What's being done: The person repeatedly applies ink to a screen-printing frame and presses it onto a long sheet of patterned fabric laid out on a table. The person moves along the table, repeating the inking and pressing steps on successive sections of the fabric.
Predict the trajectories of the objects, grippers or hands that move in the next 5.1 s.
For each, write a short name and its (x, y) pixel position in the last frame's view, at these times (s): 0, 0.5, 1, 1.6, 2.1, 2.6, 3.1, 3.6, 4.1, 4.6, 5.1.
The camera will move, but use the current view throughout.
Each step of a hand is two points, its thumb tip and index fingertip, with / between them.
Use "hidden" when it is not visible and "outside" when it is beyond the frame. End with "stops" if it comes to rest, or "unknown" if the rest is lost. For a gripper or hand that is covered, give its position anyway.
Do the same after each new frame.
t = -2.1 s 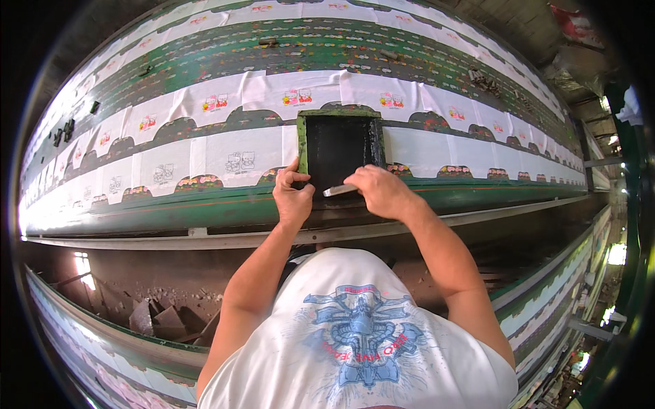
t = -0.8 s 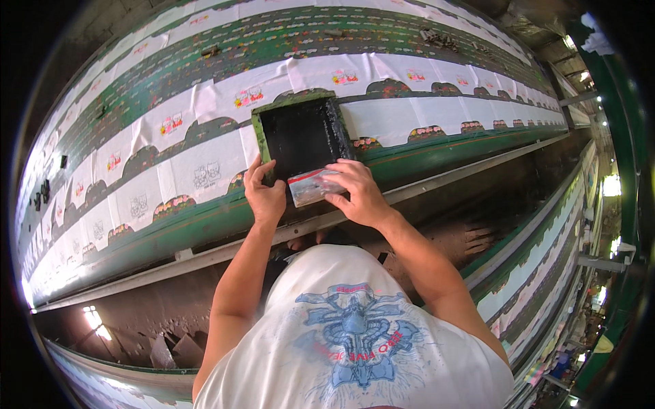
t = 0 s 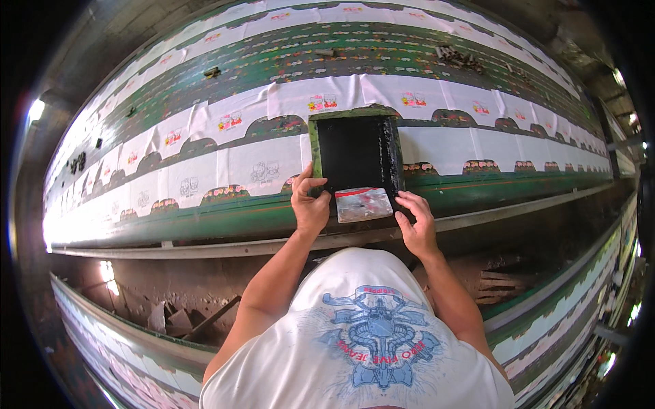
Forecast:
green-edged screen-printing frame with black mesh: (356, 164) (362, 160) (365, 162) (360, 161) (355, 156) (433, 226) stops
small metal squeegee with red blade: (363, 204) (363, 202) (357, 130) (358, 193) (377, 211) stops
left hand: (322, 194)/(324, 183) (329, 193)/(328, 183) (327, 184)/(326, 174) (324, 184)/(320, 169) (305, 169)/(303, 148) (430, 216)/(450, 213) (431, 353)/(435, 359) (435, 348)/(441, 356) (440, 349)/(444, 354) (443, 394)/(449, 401) (437, 304)/(446, 315)
right hand: (394, 214)/(396, 199) (375, 213)/(366, 200) (374, 132)/(361, 127) (375, 202)/(361, 193) (387, 250)/(393, 232) (405, 332)/(414, 327) (412, 326)/(425, 322) (411, 322)/(424, 317) (413, 321)/(419, 320) (414, 320)/(421, 318) (413, 325)/(417, 324)

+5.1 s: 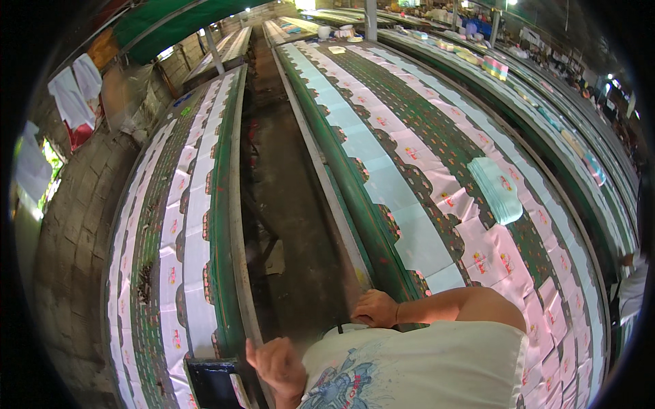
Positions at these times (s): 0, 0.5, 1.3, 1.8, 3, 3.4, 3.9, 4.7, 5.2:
green-edged screen-printing frame with black mesh: (217, 384) (217, 384) (224, 384) (210, 364) (208, 314) (210, 316) (209, 317) (199, 288) (200, 254)
small metal squeegee with red blade: (239, 391) (239, 391) (236, 394) (233, 369) (200, 318) (195, 320) (221, 319) (222, 283) (216, 247)
left hand: (288, 347)/(289, 344) (255, 370)/(254, 367) (245, 401)/(227, 405) (244, 388)/(231, 387) (227, 342)/(217, 342) (229, 346)/(218, 340) (228, 341)/(216, 340) (223, 312)/(211, 310) (224, 278)/(216, 277)
right hand: (358, 320)/(356, 317) (311, 337)/(307, 336) (262, 373)/(244, 377) (245, 354)/(239, 361) (200, 306)/(200, 315) (198, 309)/(195, 319) (229, 308)/(223, 317) (224, 260)/(218, 260) (224, 231)/(216, 232)

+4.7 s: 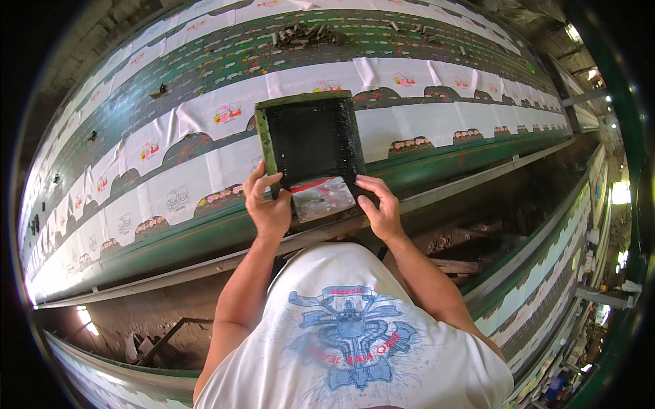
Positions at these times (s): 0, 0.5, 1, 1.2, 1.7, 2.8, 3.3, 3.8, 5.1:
green-edged screen-printing frame with black mesh: (311, 151) (365, 143) (360, 145) (363, 142) (366, 146) (367, 144) (403, 130) (435, 132) (435, 133)
small metal squeegee with red blade: (322, 198) (375, 182) (372, 180) (367, 148) (356, 126) (379, 180) (412, 171) (448, 162) (420, 110)
left hand: (281, 192)/(280, 177) (333, 180)/(332, 170) (333, 179)/(331, 168) (333, 176)/(330, 159) (331, 175)/(333, 159) (335, 175)/(331, 151) (373, 164)/(379, 149) (407, 158)/(410, 149) (409, 153)/(408, 138)
right hand: (359, 197)/(358, 183) (403, 189)/(402, 177) (391, 179)/(379, 173) (384, 145)/(374, 142) (375, 126)/(358, 121) (401, 181)/(403, 164) (441, 176)/(438, 163) (473, 171)/(469, 159) (439, 111)/(428, 106)

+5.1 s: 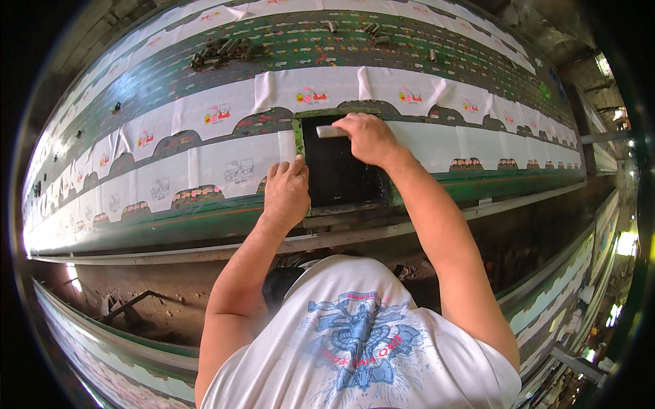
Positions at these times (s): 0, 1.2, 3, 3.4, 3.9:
green-edged screen-printing frame with black mesh: (343, 162) (326, 145) (320, 141) stops
small metal squeegee with red blade: (335, 131) (325, 180) stops
left hand: (298, 186)/(303, 167) (286, 159)/(281, 156) (270, 151)/(277, 142) stops
right hand: (351, 134)/(337, 128) (396, 314)/(399, 307) (388, 330)/(394, 324) stops

